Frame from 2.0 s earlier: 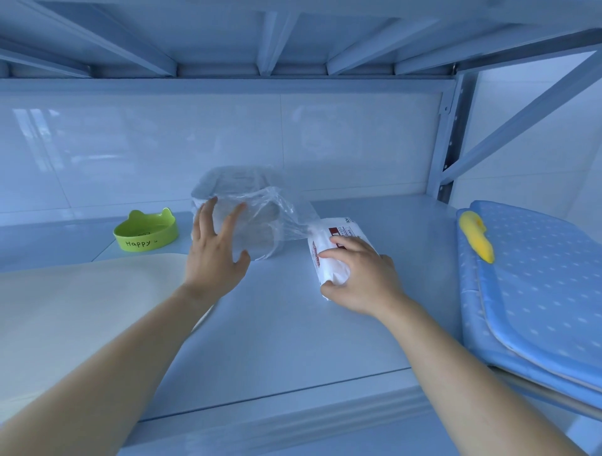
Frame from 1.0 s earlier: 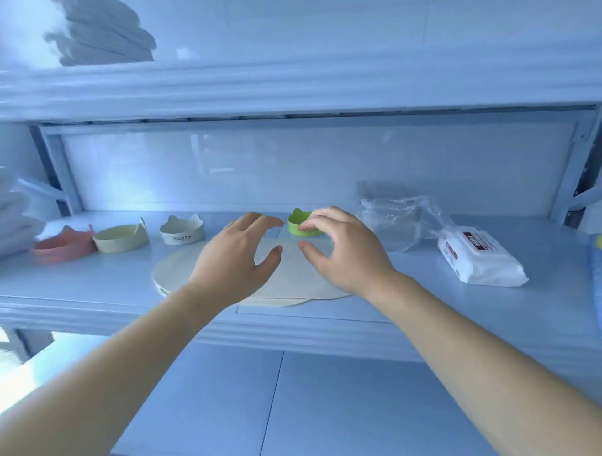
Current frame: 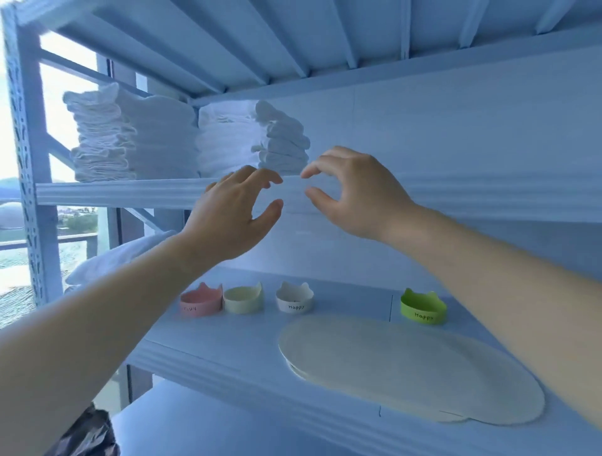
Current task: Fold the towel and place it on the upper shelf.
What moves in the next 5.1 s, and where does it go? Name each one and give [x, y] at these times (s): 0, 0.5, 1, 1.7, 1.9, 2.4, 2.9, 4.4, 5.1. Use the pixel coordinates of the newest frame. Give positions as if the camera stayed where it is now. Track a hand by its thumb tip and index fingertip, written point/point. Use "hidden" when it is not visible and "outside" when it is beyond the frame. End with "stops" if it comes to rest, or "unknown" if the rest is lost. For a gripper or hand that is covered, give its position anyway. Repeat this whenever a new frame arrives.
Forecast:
stack of folded white towels: [251, 138] [251, 138] [251, 138] [251, 138] [251, 138] [252, 142] [250, 140] [207, 146] [207, 146]
left hand: [281, 199]/[278, 181] [264, 154]/[262, 142] [263, 168]/[267, 140] [251, 164]/[259, 157] [232, 163]/[240, 155] [225, 174]/[236, 139] [213, 165]/[225, 146] [193, 214]/[199, 191] [287, 326]/[296, 322]
right hand: [308, 187]/[303, 176] [275, 140]/[274, 129] [270, 142]/[273, 132] [273, 157]/[277, 142] [256, 163]/[267, 125] [246, 177]/[248, 132] [246, 166]/[238, 133] [211, 213]/[212, 194] [306, 326]/[307, 309]

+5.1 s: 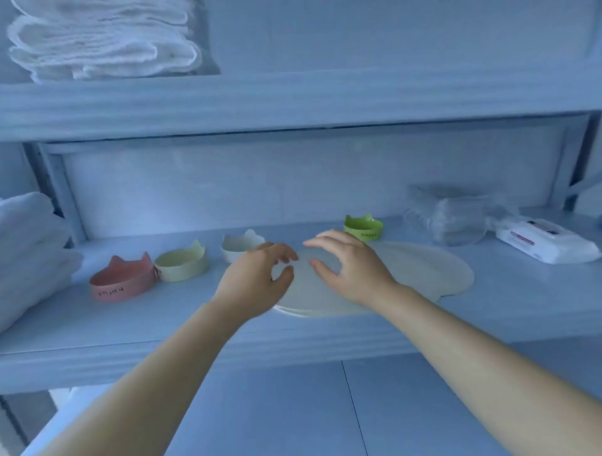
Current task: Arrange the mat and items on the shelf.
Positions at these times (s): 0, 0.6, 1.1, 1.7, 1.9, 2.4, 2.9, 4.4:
left hand: [291, 266]/[299, 258] [462, 265]/[470, 260] [538, 259]/[544, 253] [563, 245]/[567, 237] [585, 248]/[591, 238] outside outside outside
right hand: [312, 260]/[305, 243] [476, 264]/[467, 250] [552, 255]/[543, 244] [577, 243]/[570, 233] outside outside outside outside

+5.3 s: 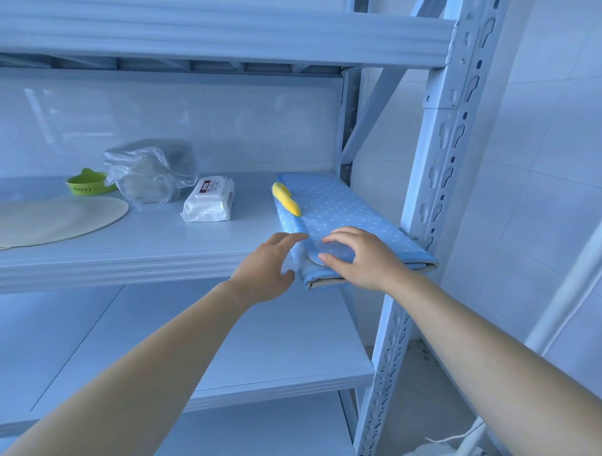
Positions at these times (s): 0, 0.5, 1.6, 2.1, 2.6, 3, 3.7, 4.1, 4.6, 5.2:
white wet wipes pack: [209, 198] [209, 198] [205, 198] [220, 196] [233, 189] [236, 186] [237, 178] [239, 174] stops
left hand: [289, 270]/[304, 233] [235, 244]/[239, 223] [186, 217]/[189, 195] [212, 212]/[215, 184] [227, 205]/[232, 180] [229, 201]/[232, 178] [221, 196]/[231, 179] [225, 190]/[235, 174] [230, 188]/[234, 168] [224, 191]/[233, 180]
right hand: [319, 256]/[322, 243] [257, 234]/[256, 226] [202, 209]/[204, 199] [217, 203]/[218, 197] [233, 197]/[234, 187] [238, 190]/[239, 180] [244, 184]/[243, 177] [251, 182]/[248, 175] [253, 183]/[251, 174] [248, 187]/[249, 181]

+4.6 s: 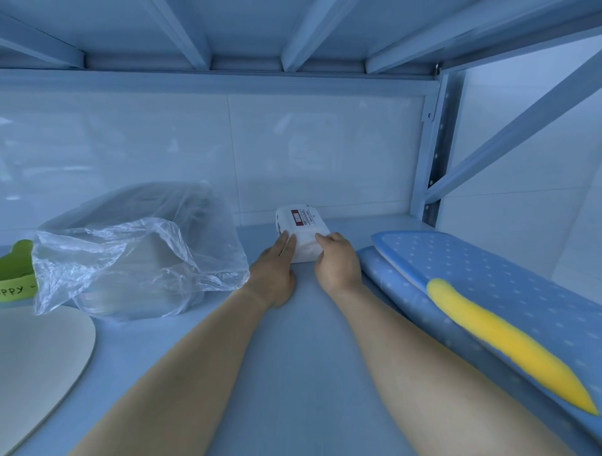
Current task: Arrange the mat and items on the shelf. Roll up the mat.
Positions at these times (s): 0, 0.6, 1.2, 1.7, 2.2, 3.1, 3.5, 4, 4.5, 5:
clear plastic bag with containers: [139, 250] [139, 250] [139, 250] [139, 250] [139, 250] [139, 250] [139, 250] [136, 244] [185, 240] [239, 231]
folded blue dotted mat with yellow patch: [508, 315] [508, 315] [508, 315] [508, 315] [584, 361] [479, 300] stops
left hand: [288, 267]/[291, 230] [284, 277]/[294, 252] [322, 303]/[328, 273] [397, 337]/[400, 276] [433, 355]/[450, 303] [290, 293]/[298, 231] [154, 287]/[163, 220] [116, 278]/[111, 230] [179, 267]/[175, 225] [233, 254]/[228, 216]
right hand: [327, 255]/[318, 236] [327, 267]/[322, 252] [347, 285]/[338, 260] [441, 309]/[430, 265] [489, 366]/[491, 338] [305, 294]/[317, 257] [191, 277]/[207, 231] [130, 272]/[135, 224] [191, 259]/[197, 227] [247, 249]/[249, 222]

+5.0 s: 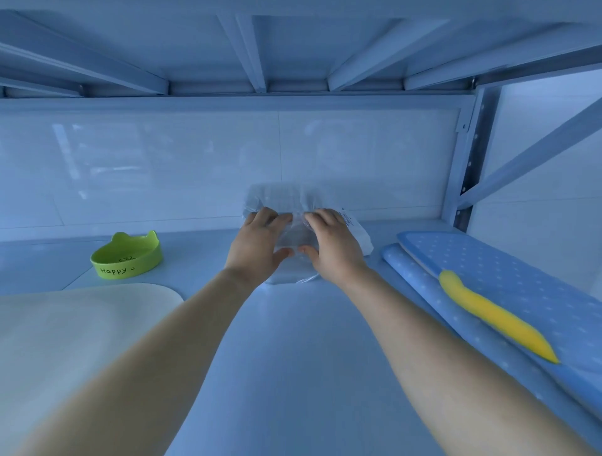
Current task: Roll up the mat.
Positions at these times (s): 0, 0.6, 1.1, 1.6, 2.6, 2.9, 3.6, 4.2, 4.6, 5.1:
clear plastic bag with containers: [292, 231] [300, 225] [299, 220] [296, 218] [303, 219] stops
cream oval mats: [71, 348] [71, 348] [71, 348] [71, 348] [71, 348] [71, 348] outside outside outside outside
left hand: [290, 250]/[287, 219] [295, 241]/[300, 208] [294, 236]/[298, 204] [294, 249]/[295, 201] [150, 290]/[156, 259] [123, 291]/[130, 266] [121, 287]/[129, 261] [101, 298]/[118, 295] [26, 355]/[53, 337] outside
right hand: [302, 247]/[304, 224] [315, 238]/[315, 214] [314, 233]/[314, 215] [309, 244]/[312, 200] [172, 281]/[169, 255] [145, 284]/[146, 262] [152, 296]/[155, 294] [144, 300]/[146, 298] [86, 331]/[85, 330] outside

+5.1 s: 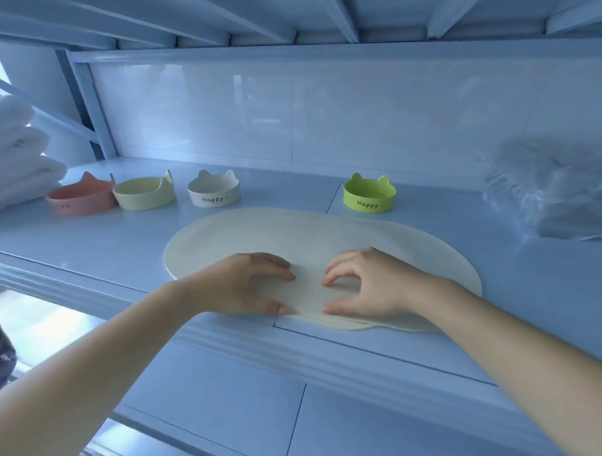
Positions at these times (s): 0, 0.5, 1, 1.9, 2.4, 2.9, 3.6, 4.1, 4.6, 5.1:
cream oval mats: [315, 265] [337, 258] [345, 262] [357, 262] [372, 263] [376, 262] [383, 266] [393, 262] [400, 267] [398, 268]
left hand: [288, 312]/[298, 278] [278, 309]/[288, 281] [264, 299]/[271, 295] [176, 264]/[188, 254] [190, 228]/[192, 202] [253, 264]/[273, 216] [266, 285]/[284, 235] [301, 292]/[328, 248] [366, 291]/[378, 265] [351, 293]/[363, 273]
right hand: [322, 308]/[323, 285] [329, 287]/[330, 295] [297, 310]/[298, 304] [233, 295]/[244, 284] [247, 295]/[257, 285] [309, 273]/[310, 233] [353, 272]/[342, 258] [408, 287]/[360, 249] [476, 319]/[424, 267] [417, 322]/[384, 290]

